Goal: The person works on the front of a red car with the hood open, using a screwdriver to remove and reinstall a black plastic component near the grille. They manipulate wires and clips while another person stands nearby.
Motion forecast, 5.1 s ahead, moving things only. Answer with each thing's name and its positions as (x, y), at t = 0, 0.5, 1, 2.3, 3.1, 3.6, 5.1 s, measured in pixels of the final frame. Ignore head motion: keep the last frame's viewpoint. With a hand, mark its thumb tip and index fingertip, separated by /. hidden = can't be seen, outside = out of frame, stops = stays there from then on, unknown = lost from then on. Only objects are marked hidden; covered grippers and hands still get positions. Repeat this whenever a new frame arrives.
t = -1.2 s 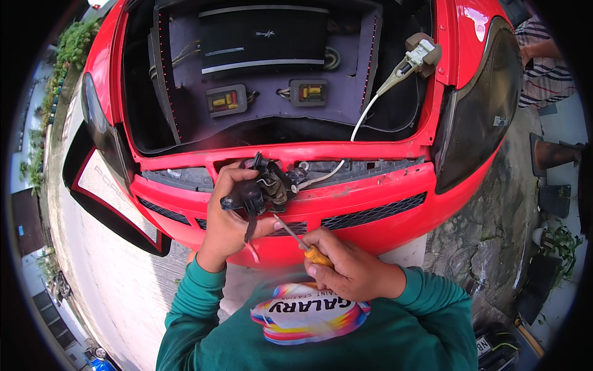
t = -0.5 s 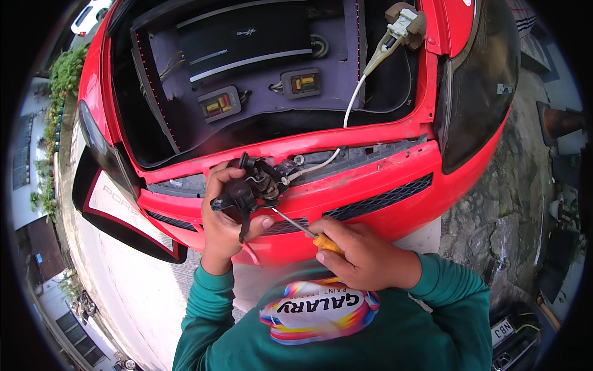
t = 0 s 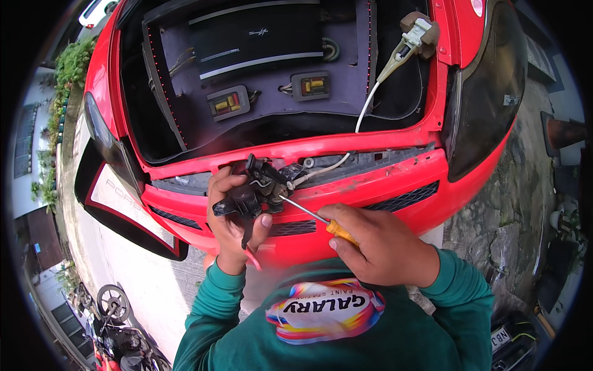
black hood latch with red-tipped lever: (251, 194) (250, 193) (255, 189) (256, 190) (262, 174) (261, 165) (265, 139)
yellow-handled screwdriver: (332, 226) (313, 246) (289, 243) (262, 231) (289, 216) (290, 215) (297, 123)
left hand: (268, 215)/(238, 177) (267, 219)/(234, 177) (271, 215)/(236, 171) (274, 207)/(252, 175) (283, 198)/(257, 163) (273, 185)/(269, 145) (229, 123)/(248, 102)
right hand: (338, 245)/(323, 216) (313, 260)/(308, 240) (285, 255)/(285, 238) (251, 244)/(258, 236) (281, 228)/(286, 199) (296, 233)/(283, 195) (310, 86)/(307, 94)

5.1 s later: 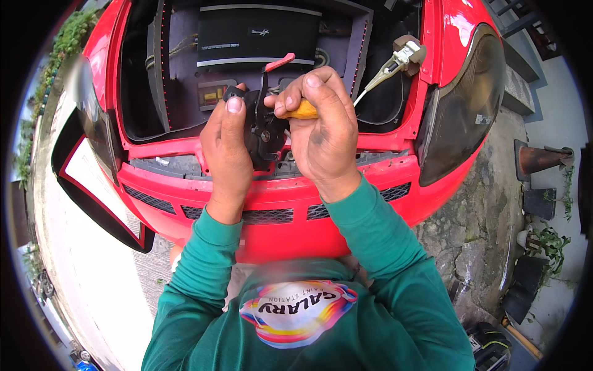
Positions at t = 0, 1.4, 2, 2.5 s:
black hood latch with red-tipped lever: (258, 125) (262, 117) (261, 109) (238, 148)
yellow-handled screwdriver: (296, 109) (319, 108) (338, 111) (362, 109)
left hand: (231, 102)/(247, 90) (255, 101)/(268, 104) (257, 98)/(268, 111) (233, 166)/(244, 133)
right hand: (315, 79)/(310, 87) (331, 75)/(324, 104) (308, 93)/(305, 116) (334, 99)/(311, 86)

